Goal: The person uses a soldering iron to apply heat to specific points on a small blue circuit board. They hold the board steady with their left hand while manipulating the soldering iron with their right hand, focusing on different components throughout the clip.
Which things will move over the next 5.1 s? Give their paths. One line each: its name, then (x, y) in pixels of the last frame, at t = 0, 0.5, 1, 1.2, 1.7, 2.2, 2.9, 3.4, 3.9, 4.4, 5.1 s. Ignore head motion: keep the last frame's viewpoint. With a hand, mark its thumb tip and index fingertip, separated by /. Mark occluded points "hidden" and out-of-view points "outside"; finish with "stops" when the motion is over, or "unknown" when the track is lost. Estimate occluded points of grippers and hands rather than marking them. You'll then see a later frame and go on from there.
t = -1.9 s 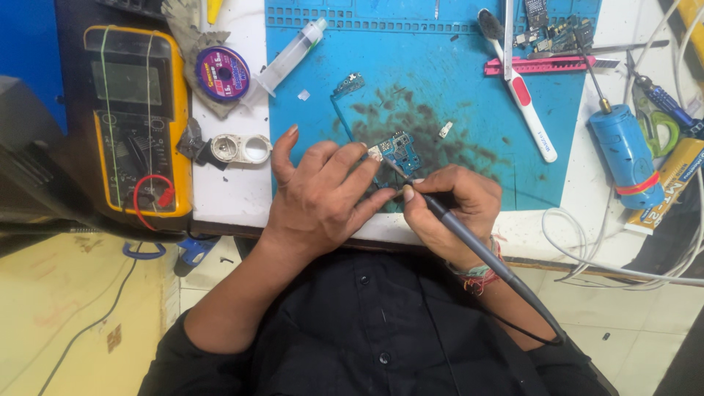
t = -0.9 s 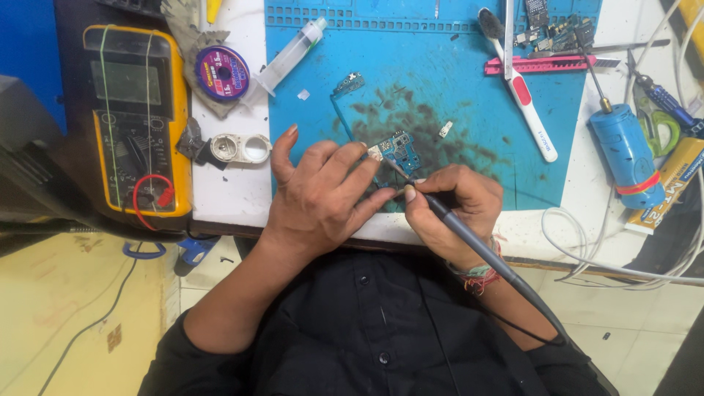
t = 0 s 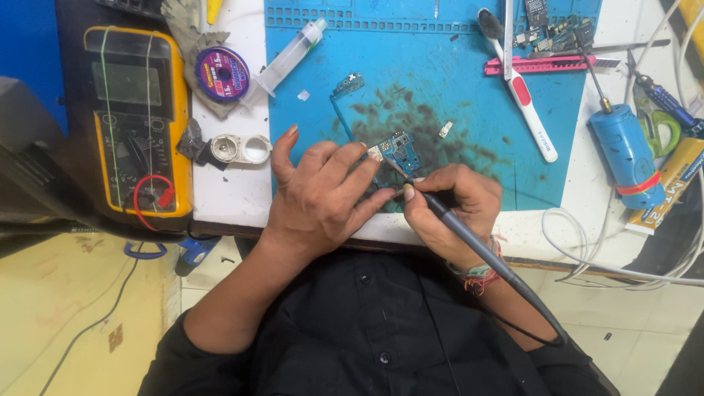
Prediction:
right hand: (410, 186)/(423, 185) (410, 186)/(423, 185) (408, 186)/(420, 184) (410, 184)/(421, 182) (408, 187)/(419, 184) (408, 186)/(419, 183) (405, 184)/(416, 181) (406, 182)/(417, 179) stops

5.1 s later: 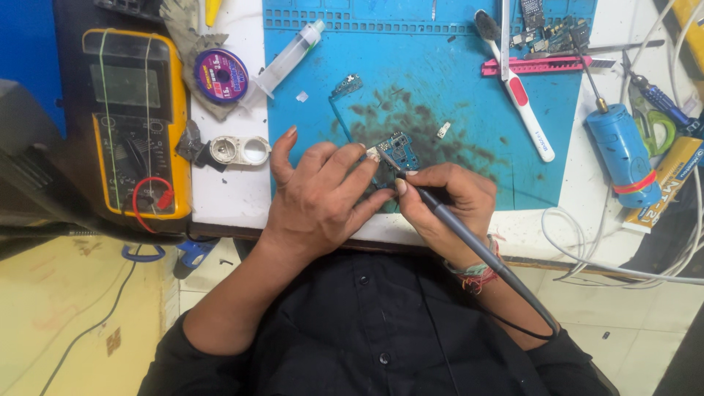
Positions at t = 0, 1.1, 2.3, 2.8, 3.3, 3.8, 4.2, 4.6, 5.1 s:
right hand: (404, 181)/(413, 176) (403, 183)/(414, 178) (410, 194)/(419, 187) (407, 189)/(417, 185) stops

